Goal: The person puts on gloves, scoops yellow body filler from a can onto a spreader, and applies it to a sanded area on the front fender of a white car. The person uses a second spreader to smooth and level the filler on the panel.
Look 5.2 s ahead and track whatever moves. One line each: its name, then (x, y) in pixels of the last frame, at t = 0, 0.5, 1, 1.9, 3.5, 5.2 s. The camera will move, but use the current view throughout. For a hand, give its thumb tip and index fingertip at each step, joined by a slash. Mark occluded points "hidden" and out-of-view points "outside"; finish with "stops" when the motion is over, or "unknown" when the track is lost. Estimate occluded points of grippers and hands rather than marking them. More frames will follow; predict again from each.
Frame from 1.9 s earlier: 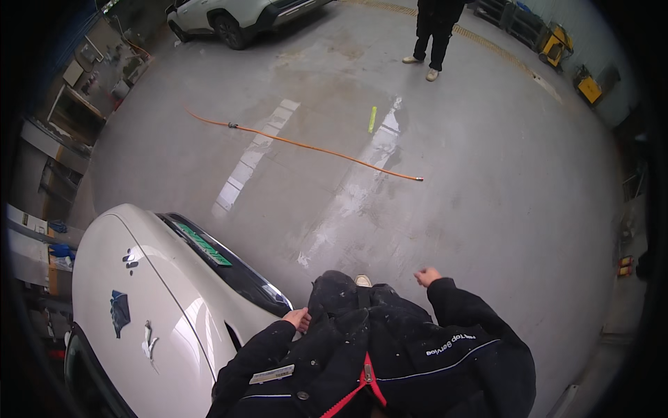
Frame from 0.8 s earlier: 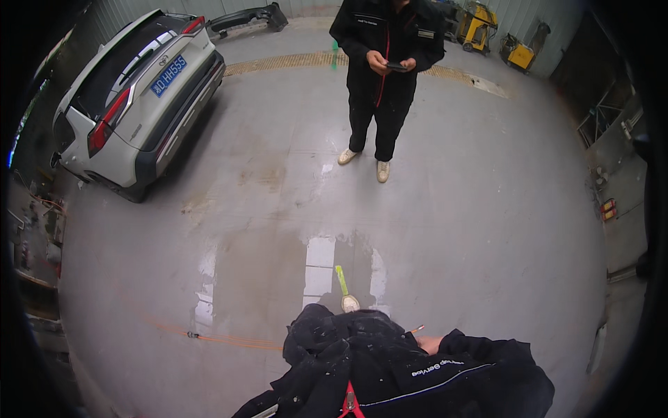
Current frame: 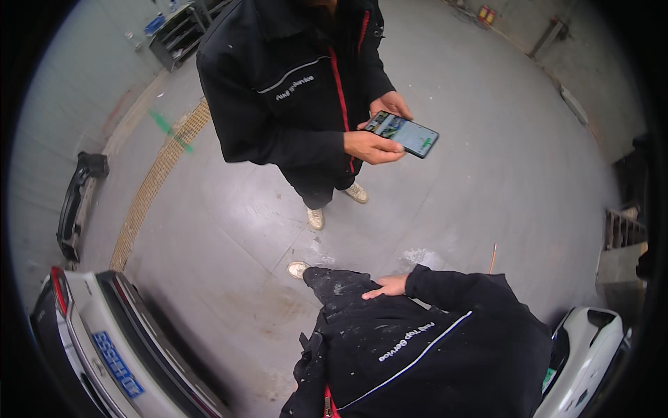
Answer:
left hand: (313, 348)/(315, 344) (168, 297)/(175, 294) (97, 239)/(102, 236) (63, 229)/(65, 228) (59, 291)/(60, 291) (64, 344)/(64, 344)
right hand: (362, 297)/(375, 291) (155, 243)/(173, 244) (89, 216)/(95, 218) (60, 215)/(63, 216) (53, 268)/(53, 266) (58, 321)/(58, 320)

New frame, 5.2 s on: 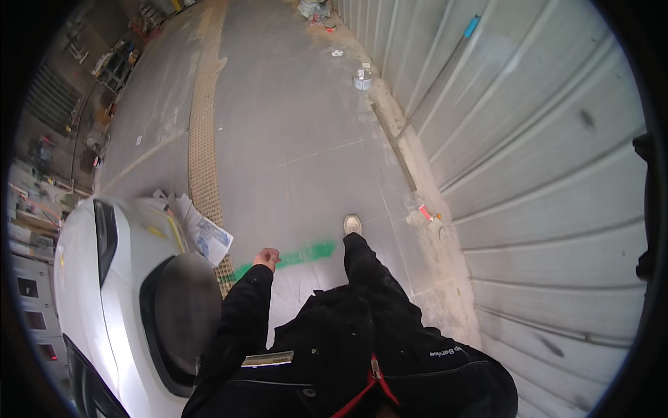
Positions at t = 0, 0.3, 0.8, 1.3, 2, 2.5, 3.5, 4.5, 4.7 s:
left hand: (275, 264)/(276, 265) (283, 188)/(281, 198) (270, 47)/(268, 52) (275, 12)/(272, 16) outside outside outside outside outside
right hand: (406, 320)/(408, 322) (397, 133)/(399, 138) (351, 53)/(353, 57) outside outside outside outside outside outside

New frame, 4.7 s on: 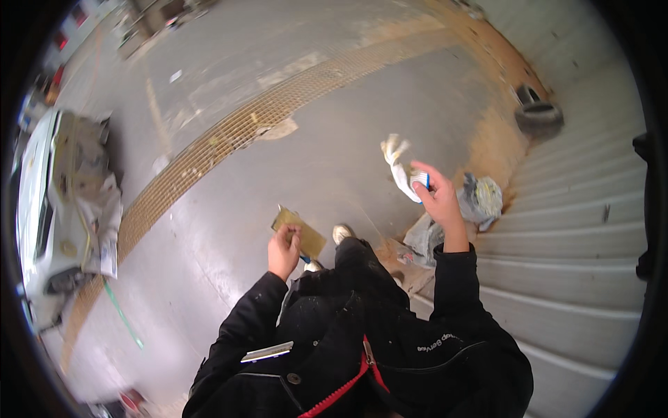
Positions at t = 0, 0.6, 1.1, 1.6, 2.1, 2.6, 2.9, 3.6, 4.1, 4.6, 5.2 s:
yellow filler-coated spreader: (300, 233) (196, 191) (182, 231) (192, 224) (186, 205) (142, 177) (155, 174) (146, 185) (169, 201) (167, 186) (160, 194)
white knit glove with blue cuff: (403, 170) (196, 180) (149, 217) (166, 196) (147, 167) (126, 155) (123, 138) hidden hidden hidden hidden
white knit glove with blue cuff: hidden hidden hidden hidden hidden hidden hidden (127, 221) (145, 188) (132, 203) (107, 191)
left hand: (298, 233)/(298, 229) (162, 182)/(173, 187) (128, 214)/(139, 229) (145, 206)/(149, 215) (139, 177)/(144, 189) (106, 166)/(111, 173) (111, 163)/(113, 172) (86, 210)/(78, 214) (98, 211)/(104, 208) (100, 212)/(97, 212) (71, 198)/(69, 188)
right hand: (418, 186)/(417, 163) (167, 184)/(168, 180) (120, 209)/(120, 212) (141, 196)/(145, 200) (114, 175)/(111, 176) (88, 130)/(87, 142) (75, 115)/(77, 125) (91, 185)/(101, 185) (105, 218)/(111, 226) (101, 204)/(107, 208) (105, 199)/(110, 193)

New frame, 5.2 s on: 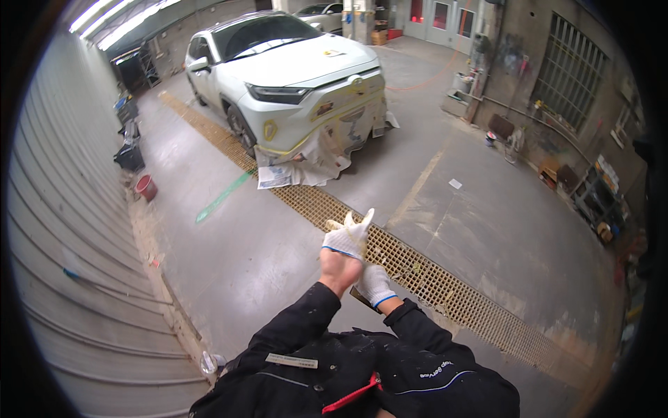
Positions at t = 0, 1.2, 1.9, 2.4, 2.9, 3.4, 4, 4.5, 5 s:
yellow filler-coated spreader: (363, 297) (367, 280) (345, 269) (395, 250) (374, 246) (365, 252) (384, 221) (371, 244) (388, 242)
grey metal spreader with yellow smears: hidden hidden hidden (342, 272) (346, 288) (344, 297) (352, 281) (346, 278) (361, 277)
left hand: (339, 231)/(348, 222) (372, 280)/(382, 268) (354, 255)/(348, 229) (338, 255)/(338, 239) (354, 281)/(360, 258) (356, 281)/(368, 264) (360, 283)/(367, 260) (343, 261)/(345, 255) (365, 268)/(364, 265)
right hand: (351, 274)/(357, 274) (388, 224)/(392, 215) (330, 302)/(339, 273) (379, 258)/(379, 251) (363, 257)/(363, 252) (358, 259)/(359, 262) (372, 236)/(371, 239) (364, 247)/(361, 246) (374, 250)/(371, 248)

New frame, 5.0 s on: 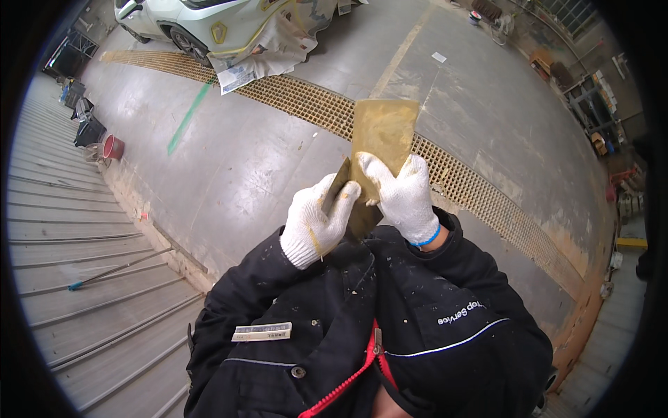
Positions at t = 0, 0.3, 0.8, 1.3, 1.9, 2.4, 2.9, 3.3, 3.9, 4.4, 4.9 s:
yellow filler-coated spreader: (382, 146) (364, 168) (355, 152) (334, 152) (359, 129) (382, 124) (363, 162) (351, 198) (329, 170) (264, 251) (183, 194)
grey metal spreader with yellow smears: (350, 202) (350, 227) (343, 207) (322, 200) (322, 196) (301, 188) (289, 189) (278, 196) (246, 196) (175, 222) (161, 238)
left hand: (353, 189)/(351, 182) (359, 209)/(364, 201) (360, 212)/(360, 162) (333, 188)/(334, 157) (327, 187)/(335, 155) (280, 170)/(287, 160) (264, 173)/(271, 163) (292, 190)/(289, 179) (247, 186)/(245, 175) (175, 219)/(177, 209) (165, 230)/(156, 224)
right hand: (363, 161)/(357, 157) (350, 192)/(345, 182) (349, 172)/(352, 167) (344, 166)/(345, 155) (362, 148)/(351, 154) (381, 135)/(360, 134) (325, 177)/(331, 157) (315, 190)/(311, 176) (320, 184)/(316, 166) (274, 241)/(261, 232) (179, 192)/(185, 197)

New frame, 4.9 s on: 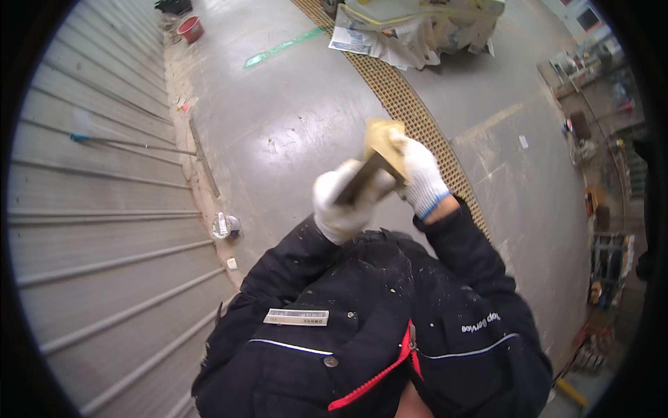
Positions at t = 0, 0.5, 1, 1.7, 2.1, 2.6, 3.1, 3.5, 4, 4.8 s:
yellow filler-coated spreader: (384, 144) (343, 18) (275, 58) (134, 209) (116, 216) (96, 216) (100, 209) (94, 219) (99, 238) (109, 236)
grey metal spreader with yellow smears: (367, 181) (377, 146) (219, 59) (133, 231) (129, 240) (95, 236) (88, 237) (89, 246) (84, 266) (120, 259)
left hand: (385, 178)/(381, 163) (359, 138)/(350, 126) (212, 47)/(212, 54) (132, 232)/(137, 221) (128, 240)/(128, 233) (93, 235)/(92, 240) (87, 232)/(84, 236) (90, 241)/(84, 244) (82, 263)/(80, 268) (115, 267)/(118, 264)
right hand: (384, 139)/(379, 147) (342, 21)/(341, 32) (272, 48)/(264, 66) (127, 203)/(129, 208) (111, 211)/(111, 213) (95, 224)/(94, 222) (94, 222)/(95, 219) (87, 233)/(93, 221) (92, 249)/(98, 244) (109, 242)/(112, 247)

